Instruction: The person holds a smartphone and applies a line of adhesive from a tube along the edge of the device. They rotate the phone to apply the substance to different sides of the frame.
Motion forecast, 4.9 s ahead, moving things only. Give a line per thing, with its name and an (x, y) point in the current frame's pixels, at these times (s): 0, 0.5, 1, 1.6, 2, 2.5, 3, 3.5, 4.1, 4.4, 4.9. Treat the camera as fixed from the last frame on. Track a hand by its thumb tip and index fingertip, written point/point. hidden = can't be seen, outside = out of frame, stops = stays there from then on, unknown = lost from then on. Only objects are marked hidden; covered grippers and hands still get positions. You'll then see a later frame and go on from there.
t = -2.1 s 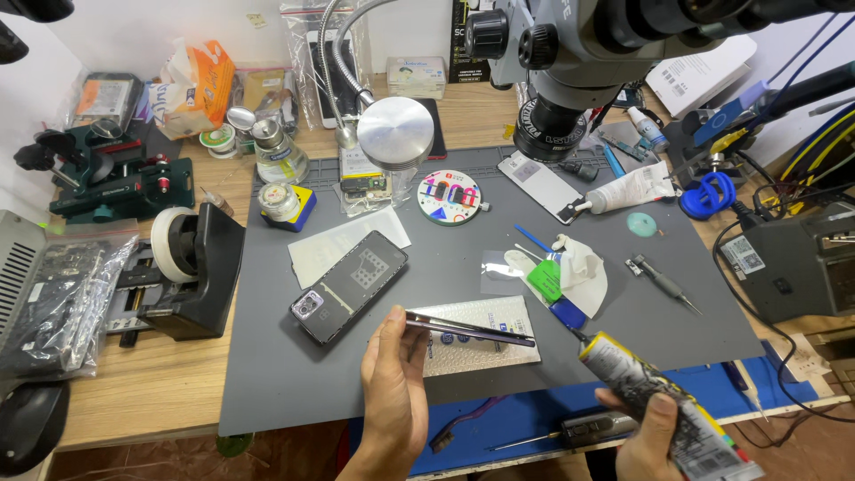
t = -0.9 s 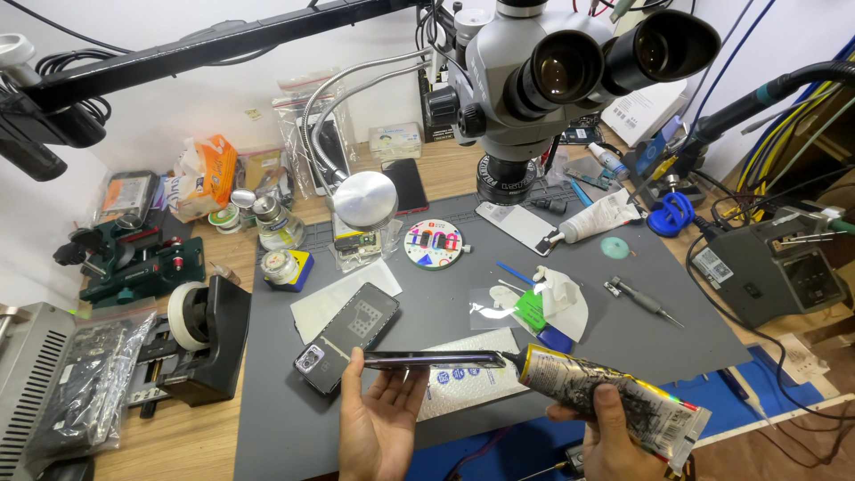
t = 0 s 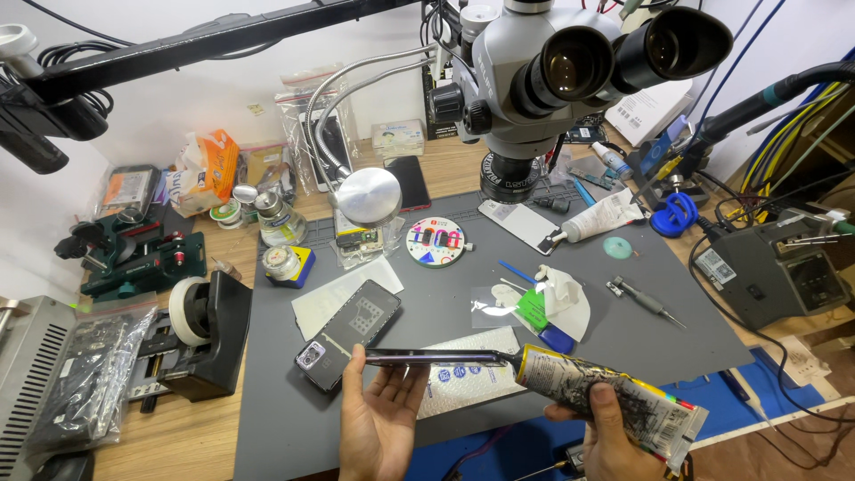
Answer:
dark smartphone with loose screen: (436, 357) (434, 358) (434, 356) (435, 357) (435, 358) (435, 357) (434, 359) (407, 355) (442, 377) (469, 384) (457, 392)
yellow adhesive tube: (608, 397) (607, 394) (609, 396) (609, 399) (610, 399) (612, 400) (614, 398) (642, 376) (693, 390) (691, 374) (657, 367)
left hand: (355, 349)/(388, 352) (354, 349)/(385, 353) (354, 348)/(387, 350) (356, 349)/(389, 353) (356, 349)/(390, 353) (355, 348)/(389, 354) (355, 349)/(387, 355) (322, 356)/(345, 343) (471, 423)/(405, 356) (513, 441)/(477, 390) (496, 467)/(490, 435)
right hand: (604, 378)/(602, 374) (605, 377)/(595, 374) (607, 375)/(602, 371) (609, 382)/(602, 375) (610, 380)/(603, 373) (610, 378)/(605, 374) (612, 378)/(607, 374) (658, 370)/(641, 362) (693, 384)/(687, 379) (687, 379)/(687, 367) (665, 369)/(663, 347)

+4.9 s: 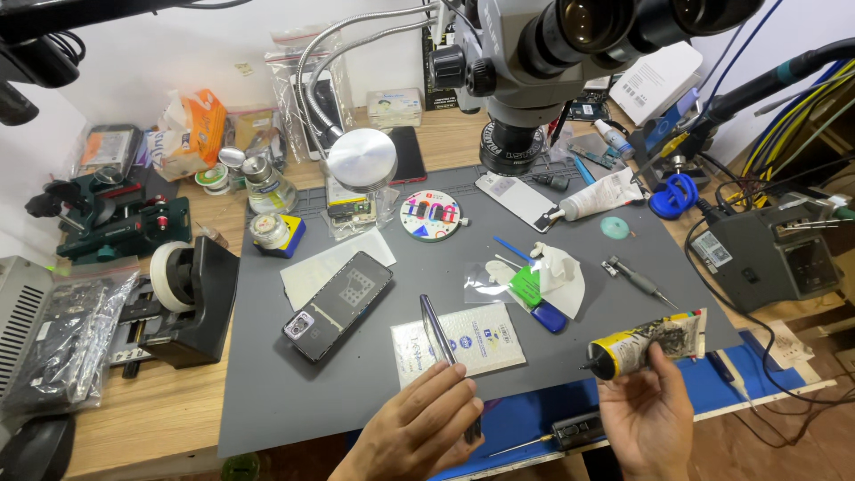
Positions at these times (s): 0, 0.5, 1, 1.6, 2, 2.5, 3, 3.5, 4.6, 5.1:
dark smartphone with loose screen: (448, 363) (443, 366) (451, 372) (448, 373) (445, 374) (442, 384) (440, 386) (439, 386) (446, 394) (449, 395)
yellow adhesive tube: (648, 345) (568, 314) (513, 315) (486, 328) (480, 335) (456, 346) (451, 345) (447, 343) (443, 329) (442, 321)
left hand: (483, 437)/(479, 406) (471, 438)/(469, 427) (472, 430)/(484, 432) (461, 424)/(479, 432) (465, 428)/(479, 432) (443, 430)/(482, 436) (460, 430)/(480, 436) stops
right hand: (656, 347)/(655, 325) (569, 307)/(562, 284) (504, 298)/(496, 281) (477, 314)/(473, 294) (470, 323)/(468, 307) (445, 339)/(440, 328) (441, 338)/(440, 337) (436, 334)/(432, 327) (432, 322)/(435, 321) (431, 314)/(434, 315)

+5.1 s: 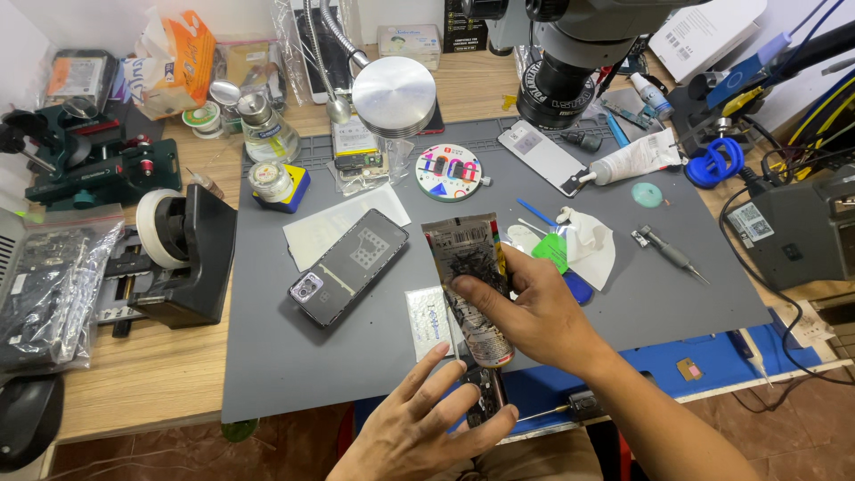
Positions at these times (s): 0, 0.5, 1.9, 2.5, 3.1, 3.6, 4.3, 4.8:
dark smartphone with loose screen: (476, 369) (477, 365) (470, 351) (471, 350) (471, 347) stops
yellow adhesive tube: (473, 290) (473, 279) (467, 257) (463, 248) (458, 234) (454, 223) (450, 208) (448, 200)
left hand: (486, 410)/(512, 411) (498, 417)/(513, 413) (498, 413)/(511, 413) stops
right hand: (462, 282)/(462, 282) (461, 271)/(457, 266) (453, 248)/(455, 253) (448, 239)/(454, 243) (444, 227)/(451, 228) (441, 215)/(442, 215) (435, 201)/(432, 197) (434, 193)/(440, 199)

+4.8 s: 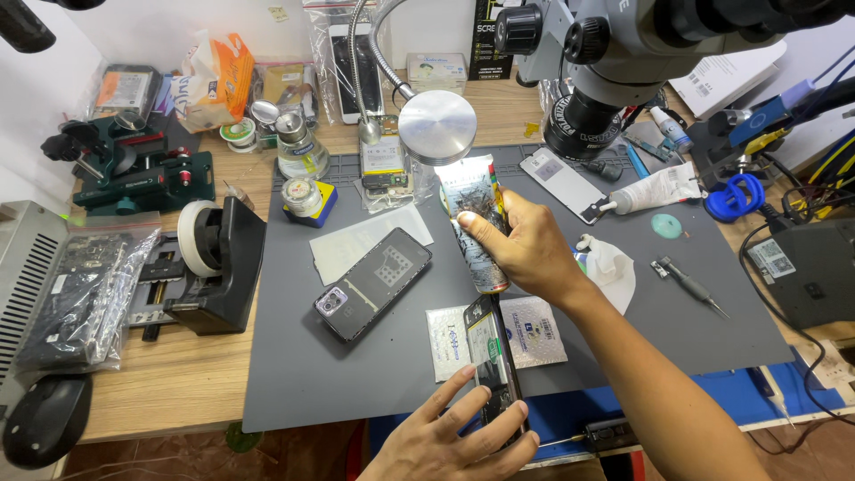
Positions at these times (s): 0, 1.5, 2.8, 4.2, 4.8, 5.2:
dark smartphone with loose screen: (494, 365) (496, 365) (520, 322) (397, 284) (362, 273) (343, 280)
yellow adhesive tube: (477, 224) (497, 203) (600, 307) (554, 300) (581, 282) (563, 301)
left hand: (527, 438)/(531, 437) (524, 440)/(529, 439) (530, 342)/(522, 258) (300, 258)/(343, 247) (262, 269)/(313, 262) (247, 279)/(297, 266)
right hand: (464, 217)/(469, 222) (483, 195)/(503, 205) (581, 316)/(569, 269) (551, 315)/(562, 303) (596, 284)/(577, 268) (557, 297)/(551, 280)

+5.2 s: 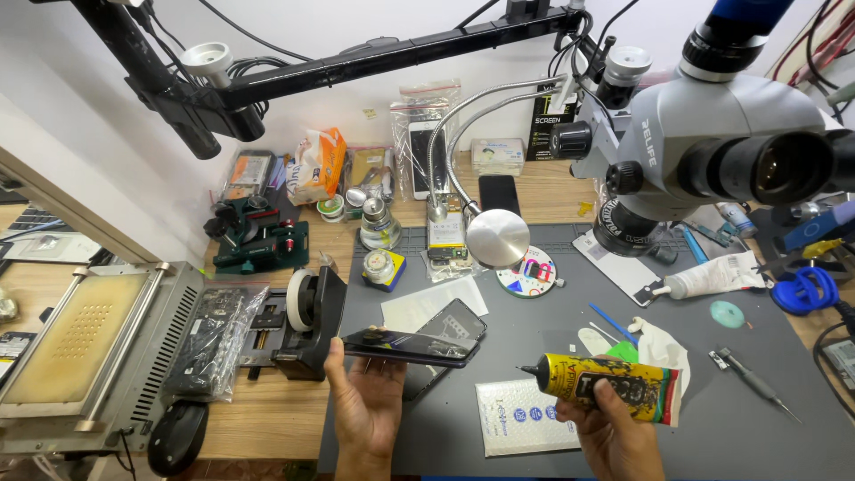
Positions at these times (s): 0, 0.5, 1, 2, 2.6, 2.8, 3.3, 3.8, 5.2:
dark smartphone with loose screen: (407, 347) (407, 351) (428, 344) (457, 348) (459, 348) (458, 348) (457, 349) (455, 350) (449, 348)
yellow adhesive tube: (608, 385) (586, 380) (598, 382) (608, 382) stops
left hand: (334, 343)/(371, 332) (331, 343)/(370, 329) (355, 341)/(395, 333) (380, 344)/(419, 332) (381, 344)/(418, 333) (381, 343)/(418, 332) (380, 344)/(414, 334) (378, 346)/(415, 335) (373, 346)/(411, 334)
right hand: (602, 381)/(597, 362) (592, 373)/(590, 355) (596, 375)/(617, 350) (602, 376)/(634, 348) (606, 374)/(632, 350) (606, 373)/(634, 350) (605, 374)/(633, 354) (604, 373)/(635, 350) (600, 369)/(625, 349)

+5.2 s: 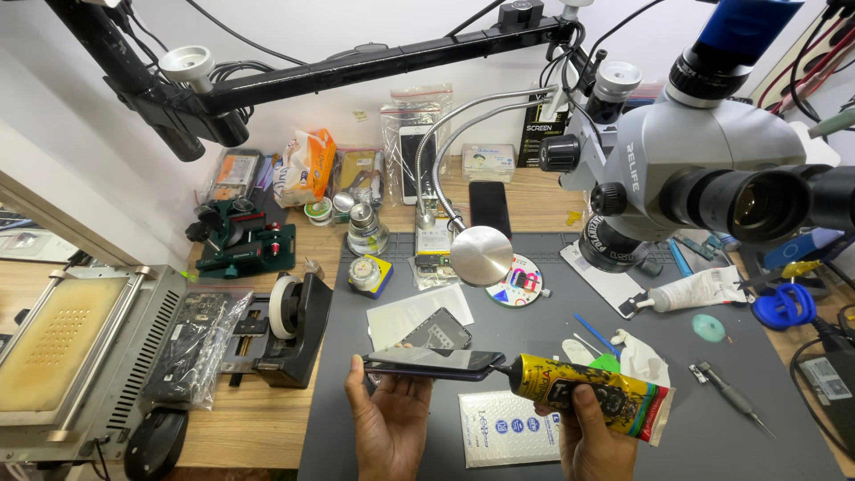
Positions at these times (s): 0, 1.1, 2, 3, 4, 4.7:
dark smartphone with loose screen: (432, 362) (425, 366) (421, 370) (419, 378) (419, 383) (519, 443)
yellow adhesive tube: (589, 394) (589, 394) (592, 397) (596, 396) (603, 384) (626, 392)
left hand: (353, 360)/(393, 347) (347, 363)/(394, 346) (337, 367)/(386, 343) (333, 371)/(379, 341) (327, 382)/(368, 340) outside
right hand: (581, 386)/(608, 364) (579, 387)/(606, 365) (584, 388)/(612, 361) (587, 388)/(608, 370) (600, 374)/(600, 354) (617, 402)/(604, 386)

